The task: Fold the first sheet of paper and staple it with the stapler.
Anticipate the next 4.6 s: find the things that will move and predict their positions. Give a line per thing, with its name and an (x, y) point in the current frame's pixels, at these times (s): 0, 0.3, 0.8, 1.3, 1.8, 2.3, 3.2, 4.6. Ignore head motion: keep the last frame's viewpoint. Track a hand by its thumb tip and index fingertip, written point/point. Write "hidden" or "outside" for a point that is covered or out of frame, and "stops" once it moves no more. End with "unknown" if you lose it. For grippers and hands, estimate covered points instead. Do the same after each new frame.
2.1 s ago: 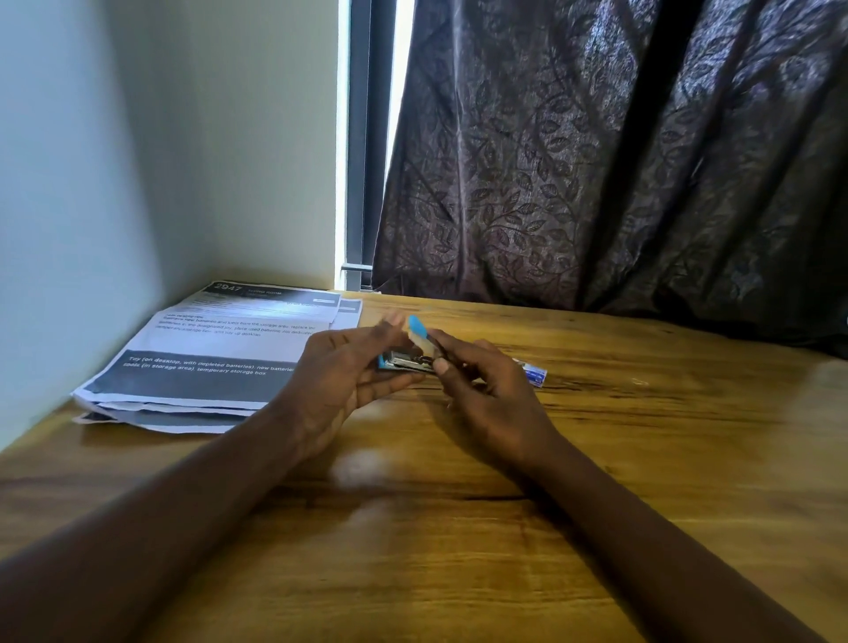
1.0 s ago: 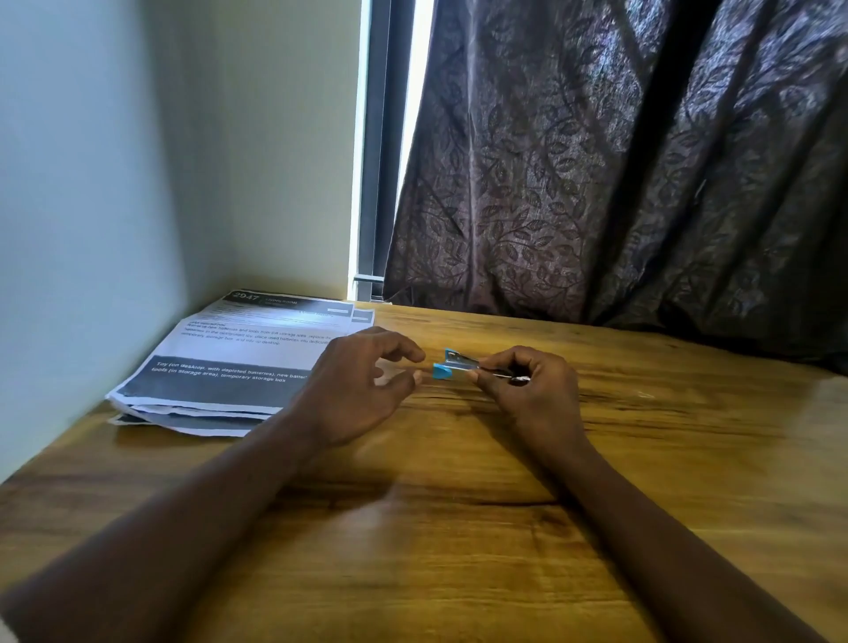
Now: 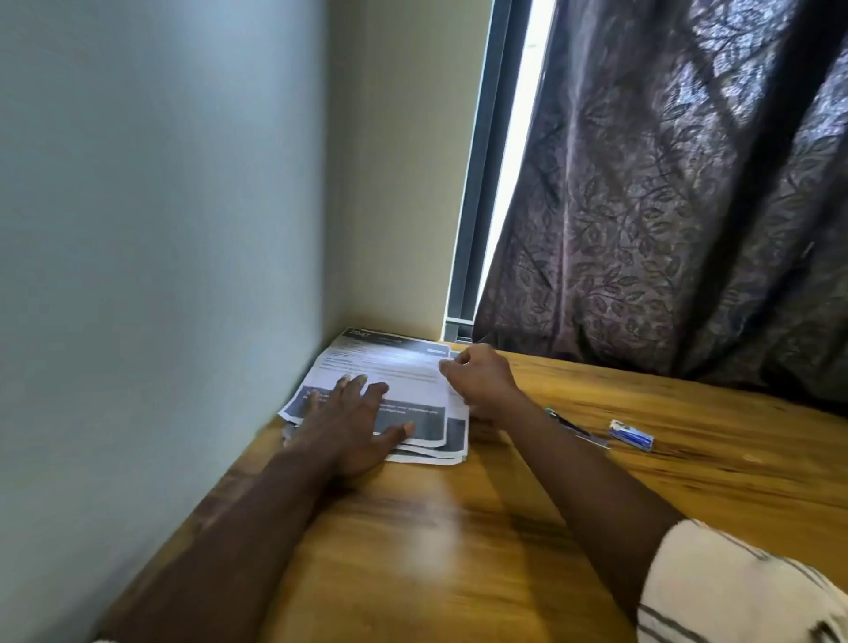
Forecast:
printed paper sheet numbered 2947: (380, 382) (376, 385) (403, 366) (518, 391) (608, 517) (585, 512) (592, 510) (576, 509)
left hand: (409, 423)/(387, 384) (407, 424)/(386, 395) (403, 401)/(382, 351) (432, 392)/(439, 354) (519, 514)/(541, 507) (595, 545)/(569, 499) (590, 518)/(568, 453) (621, 551)/(568, 455)
right hand: (441, 360)/(452, 373) (427, 377)/(450, 369) (475, 337)/(471, 335) (596, 433)/(606, 429) (679, 500)/(678, 507) (593, 492)/(581, 451) (604, 539)/(602, 475) (582, 476)/(583, 444)

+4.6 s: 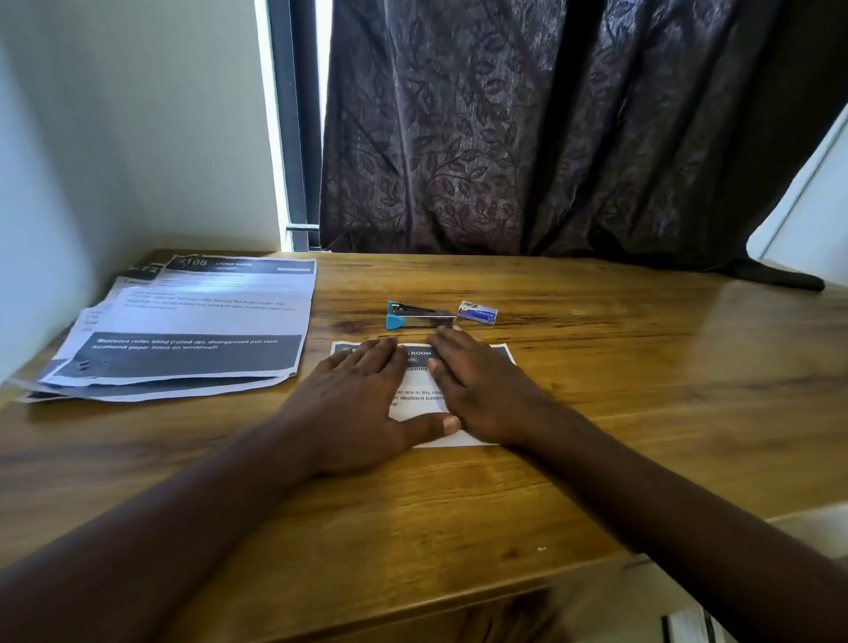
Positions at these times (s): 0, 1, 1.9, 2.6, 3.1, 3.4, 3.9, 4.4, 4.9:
metal stapler with blue tip: (419, 316) (419, 316) (419, 316) (410, 312) (335, 281) (340, 307) (342, 313) (349, 323) (355, 323)
printed paper sheet numbered 2947: (419, 392) (410, 398) (444, 429) (449, 418) (444, 414) (442, 395) stops
left hand: (453, 420)/(411, 342) (401, 407)/(370, 358) (396, 350)/(397, 341) (408, 318)/(412, 310) (344, 283)/(353, 293) (363, 306)/(359, 309) (372, 323)/(367, 303) (377, 333)/(376, 315) (378, 334)/(378, 313)
right hand: (425, 360)/(429, 328) (423, 364)/(430, 347) (407, 352)/(412, 352) (411, 345)/(405, 331) (412, 340)/(415, 348) (419, 324)/(416, 330) (422, 321)/(414, 318) (417, 325)/(409, 322) (396, 332)/(395, 321)

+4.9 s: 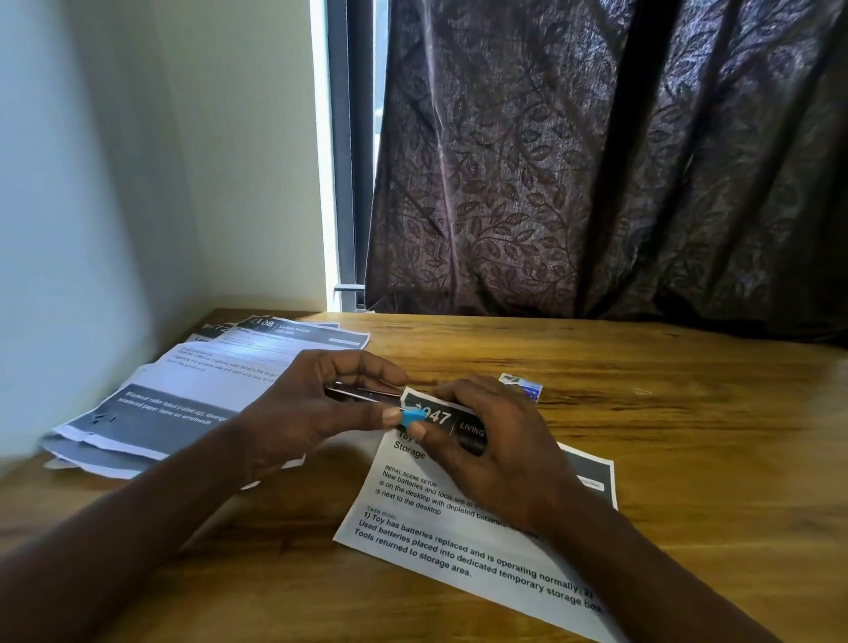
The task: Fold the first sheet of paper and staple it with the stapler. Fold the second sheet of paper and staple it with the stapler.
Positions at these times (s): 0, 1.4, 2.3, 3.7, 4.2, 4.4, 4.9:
metal stapler with blue tip: (376, 400) (385, 427) (358, 430) stops
printed paper sheet numbered 2947: (466, 506) (483, 501) (447, 305) (490, 350) stops
printed paper sheet numbered 3108: (212, 384) (212, 384) (212, 384) (262, 386) (252, 392) (251, 392) (252, 333)
left hand: (394, 420)/(399, 393) (414, 397)/(408, 404) (390, 291)/(382, 289) (248, 360)/(227, 335) (237, 375)/(206, 349) (239, 376)/(204, 347) (230, 351)/(216, 277)
right hand: (413, 421)/(418, 403) (446, 389)/(440, 391) (485, 397)/(499, 363) (416, 413)/(421, 381) (306, 366)/(335, 367) (304, 368)/(322, 361) (309, 290)/(289, 267)

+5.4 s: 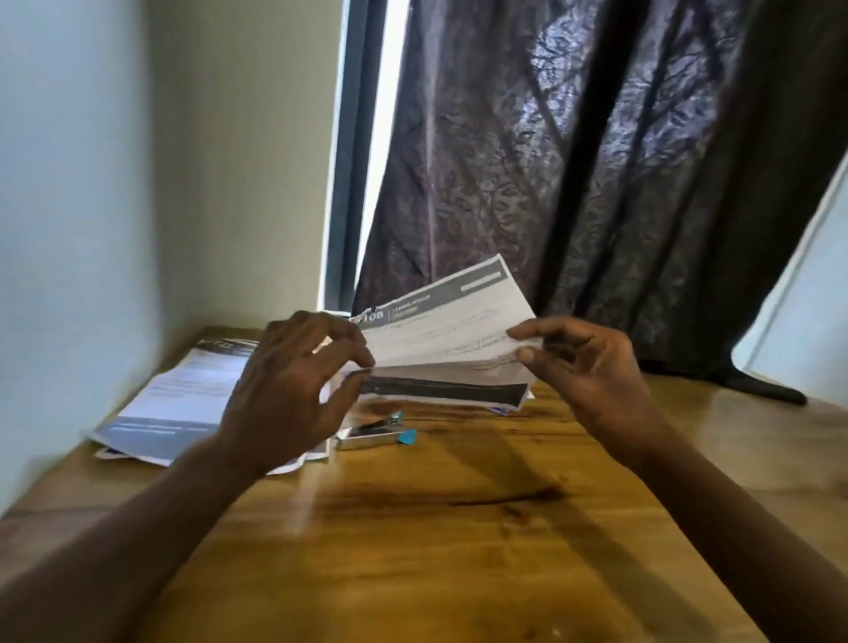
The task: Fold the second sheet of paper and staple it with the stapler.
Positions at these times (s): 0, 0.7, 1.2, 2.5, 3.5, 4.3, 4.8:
printed paper sheet numbered 3108: (444, 338) (501, 470) (474, 475) (513, 479) (486, 465) (497, 483) (500, 480)
left hand: (360, 375)/(360, 359) (468, 522)/(474, 498) (476, 518)/(476, 439) (476, 514)/(473, 440) (534, 512)/(516, 445) (476, 483)/(455, 432) (448, 442)/(428, 417)
right hand: (524, 354)/(516, 335) (500, 469)/(491, 433) (467, 468)/(465, 425) (602, 509)/(570, 459) (498, 454)/(502, 420) (452, 420)/(447, 412) (435, 421)/(443, 422)

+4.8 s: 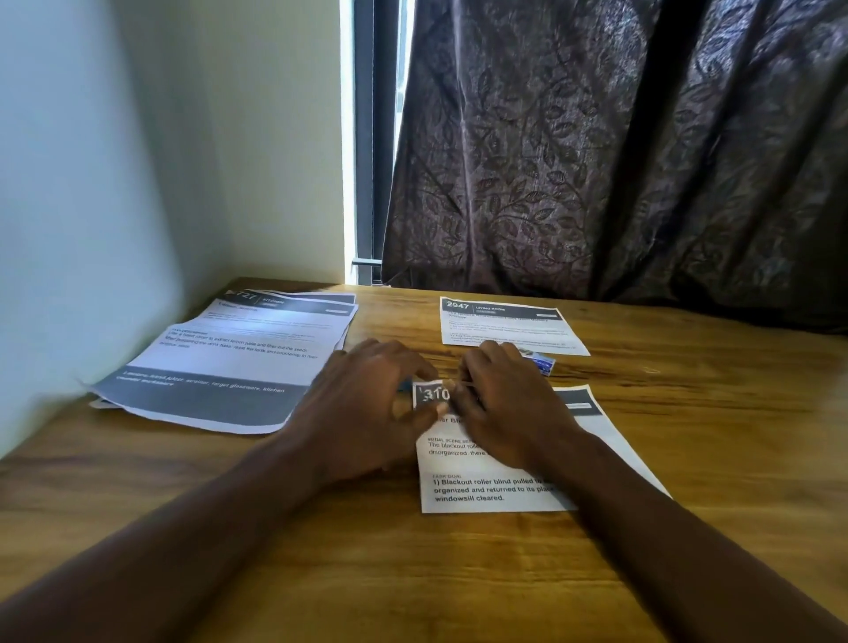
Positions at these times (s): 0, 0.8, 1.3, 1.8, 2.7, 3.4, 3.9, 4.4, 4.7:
metal stapler with blue tip: (378, 371) (396, 351) (407, 363) (438, 383) (428, 377) (413, 357) (382, 381) (391, 390) (396, 394)
printed paper sheet numbered 3108: (510, 457) (523, 437) (528, 438) (517, 439) (498, 443) (490, 459) (496, 451) (514, 415) (509, 302)
left hand: (454, 405)/(438, 374) (383, 340)/(397, 358) (398, 356)/(416, 355) (426, 381)/(426, 372) (418, 379)/(418, 350) (406, 364)/(396, 343) (407, 392)/(396, 365) (429, 376)/(431, 382) (426, 297)/(430, 309)
right hand: (450, 379)/(462, 380) (464, 351)/(470, 363) (468, 353)/(472, 356) (467, 351)/(459, 358) (458, 362)/(445, 354) (450, 386)/(440, 371) (464, 365)/(468, 379) (504, 320)/(497, 333) (602, 292)/(620, 277)

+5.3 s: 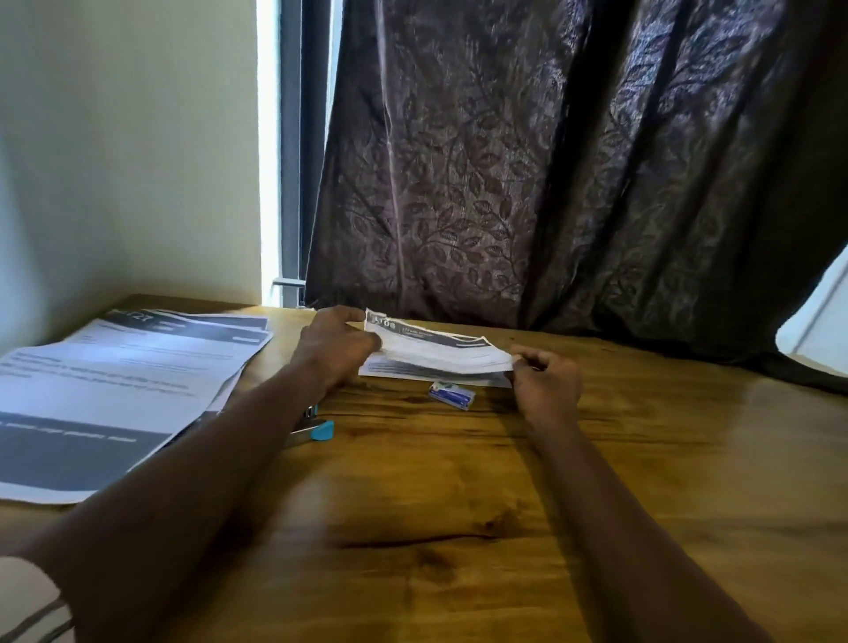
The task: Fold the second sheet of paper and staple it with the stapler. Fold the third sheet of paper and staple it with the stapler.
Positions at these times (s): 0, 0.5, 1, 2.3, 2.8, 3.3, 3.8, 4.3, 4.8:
printed paper sheet numbered 3108: (435, 349) (417, 350) (418, 350) (414, 372) stops
printed paper sheet numbered 2727: (113, 395) (113, 395) (113, 395) (110, 389) (88, 368) (246, 344) (415, 503) (406, 480) (417, 479)
left hand: (387, 337)/(369, 315) (381, 361)/(369, 338) (383, 364)/(374, 357) (121, 372)/(92, 337) (114, 345)/(118, 271) (190, 333)/(199, 317) (319, 508)/(349, 492) (343, 525)/(362, 486) (407, 502)/(426, 438)
right hand: (521, 354)/(517, 345) (476, 372)/(477, 375) (467, 363)/(476, 372) (191, 384)/(226, 363) (224, 300)/(214, 298) (455, 291)/(437, 269) (601, 465)/(570, 417) (412, 464)/(422, 414) (408, 466)/(423, 413)

